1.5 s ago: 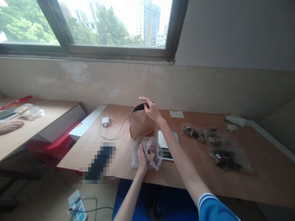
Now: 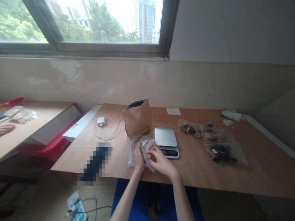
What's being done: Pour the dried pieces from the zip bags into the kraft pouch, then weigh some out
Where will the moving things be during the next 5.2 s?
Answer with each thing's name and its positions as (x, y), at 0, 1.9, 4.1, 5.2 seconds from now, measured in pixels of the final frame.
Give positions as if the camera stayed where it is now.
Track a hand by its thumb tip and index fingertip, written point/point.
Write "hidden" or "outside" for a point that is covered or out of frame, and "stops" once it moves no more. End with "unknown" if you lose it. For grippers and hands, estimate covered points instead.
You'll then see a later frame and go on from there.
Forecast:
pale oval dried slice: (149, 157) (148, 159) (152, 126) hidden
right hand: (150, 159)/(145, 155) (144, 160)/(142, 158) (154, 126)/(153, 125) (142, 102)/(142, 99)

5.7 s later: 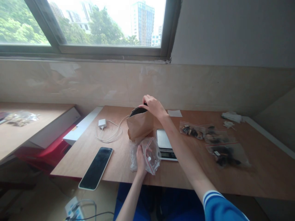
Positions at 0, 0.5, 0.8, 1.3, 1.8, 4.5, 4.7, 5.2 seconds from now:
clear zip bag with red seal: (151, 155) (151, 156) (151, 155) (152, 155) (152, 156) (150, 151) (160, 148) (171, 148)
left hand: (140, 143)/(150, 150) (140, 143)/(150, 150) (140, 143)/(151, 151) (140, 143)/(151, 151) (141, 143)/(151, 151) (138, 145)/(147, 144) (144, 146)/(146, 145) (139, 140)/(141, 140)
right hand: (138, 106)/(142, 105) (138, 108)/(141, 106) (138, 107)/(140, 107) (139, 105)/(138, 108) (137, 105)/(138, 110) (154, 149)/(150, 152) (162, 144)/(157, 143) (173, 141)/(167, 134)

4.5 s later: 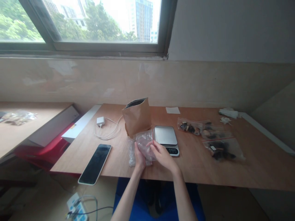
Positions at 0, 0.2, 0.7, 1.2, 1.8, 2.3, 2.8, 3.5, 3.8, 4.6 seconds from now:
clear zip bag with red seal: (146, 145) (156, 143) (167, 142) (148, 154) (142, 152) stops
zip bag of tan and dark dried pieces: (189, 128) (189, 128) (189, 128) (189, 128) (189, 128) (189, 128) (190, 127) (164, 143) (156, 153) (153, 149)
left hand: (135, 142)/(145, 141) (142, 142)/(144, 141) (137, 136)/(138, 137) (143, 141)/(142, 142) (137, 142)/(131, 136) (145, 147)/(146, 141) (147, 148)/(147, 141) (157, 144)/(156, 146) (155, 143)/(152, 150) (152, 141)/(152, 149)
right hand: (151, 145)/(147, 148) (159, 139)/(154, 139) (169, 136)/(164, 130) (150, 146)/(145, 144) (147, 154)/(145, 150) (175, 138)/(169, 137) (188, 130)/(186, 127) (170, 136)/(166, 138) (165, 138)/(166, 138) (153, 145)/(155, 153)

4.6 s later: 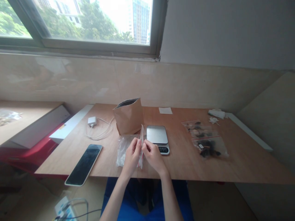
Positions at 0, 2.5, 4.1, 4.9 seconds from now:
left hand: (142, 140)/(141, 148) (135, 143)/(136, 140) (136, 144)/(137, 142) (133, 144)/(135, 141)
right hand: (142, 144)/(145, 152) (138, 144)/(136, 139) (137, 142)/(136, 143) (135, 143)/(133, 143)

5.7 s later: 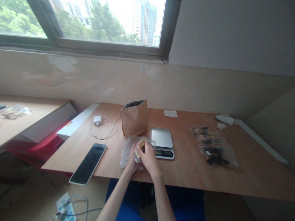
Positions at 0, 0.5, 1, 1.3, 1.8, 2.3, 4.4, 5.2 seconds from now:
zip bag of tan and dark dried pieces: (144, 150) (142, 150) (141, 149) (140, 148) (140, 145) (141, 145) (141, 145) (141, 141)
brown kraft pouch: (135, 118) (135, 118) (135, 118) (135, 118) (135, 118) (135, 118) (135, 125) (135, 118)
tan dried piece: (142, 144) (140, 143) (142, 141) (144, 141) (150, 121) (135, 97) hidden hidden
flat beige dried slice: hidden hidden (136, 152) (136, 151) (136, 146) (136, 145) (137, 144) (139, 142)
left hand: (138, 145)/(139, 143) (137, 145)/(139, 143) (136, 143)/(139, 141) (136, 143)/(138, 144) (138, 144)/(138, 143) (138, 145)/(137, 144) (136, 143)/(136, 143) (134, 141)/(137, 139)
right hand: (138, 145)/(139, 142) (138, 144)/(138, 142) (140, 143)/(139, 140) (142, 143)/(140, 140) (147, 123)/(145, 122) (135, 100)/(134, 100) (134, 117)/(134, 118) (144, 144)/(142, 144)

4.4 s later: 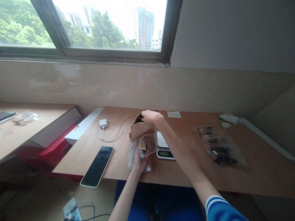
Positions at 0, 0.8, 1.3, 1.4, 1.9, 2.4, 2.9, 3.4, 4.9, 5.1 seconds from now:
zip bag of tan and dark dried pieces: (147, 146) (148, 142) (149, 141) (149, 141) (151, 141) (150, 142) (149, 142) stops
brown kraft pouch: (142, 127) (141, 120) stops
flat beige dried slice: (143, 145) (145, 143) (148, 143) (148, 143) (151, 142) (156, 138) (157, 137) (159, 112) hidden hidden
left hand: (142, 145)/(143, 145) (140, 142)/(143, 140) (148, 149)/(145, 140) (149, 149)/(145, 140) (148, 147)/(146, 144) (146, 146)/(145, 144) (144, 145)/(145, 142) stops
right hand: (140, 119)/(140, 120) (151, 145)/(149, 145) (150, 146)/(148, 140) (151, 145)/(148, 140) (149, 146)/(148, 140) (157, 140)/(155, 138) (158, 139)/(156, 138) (159, 115)/(158, 113) (143, 107)/(140, 103) (153, 110)/(151, 106)

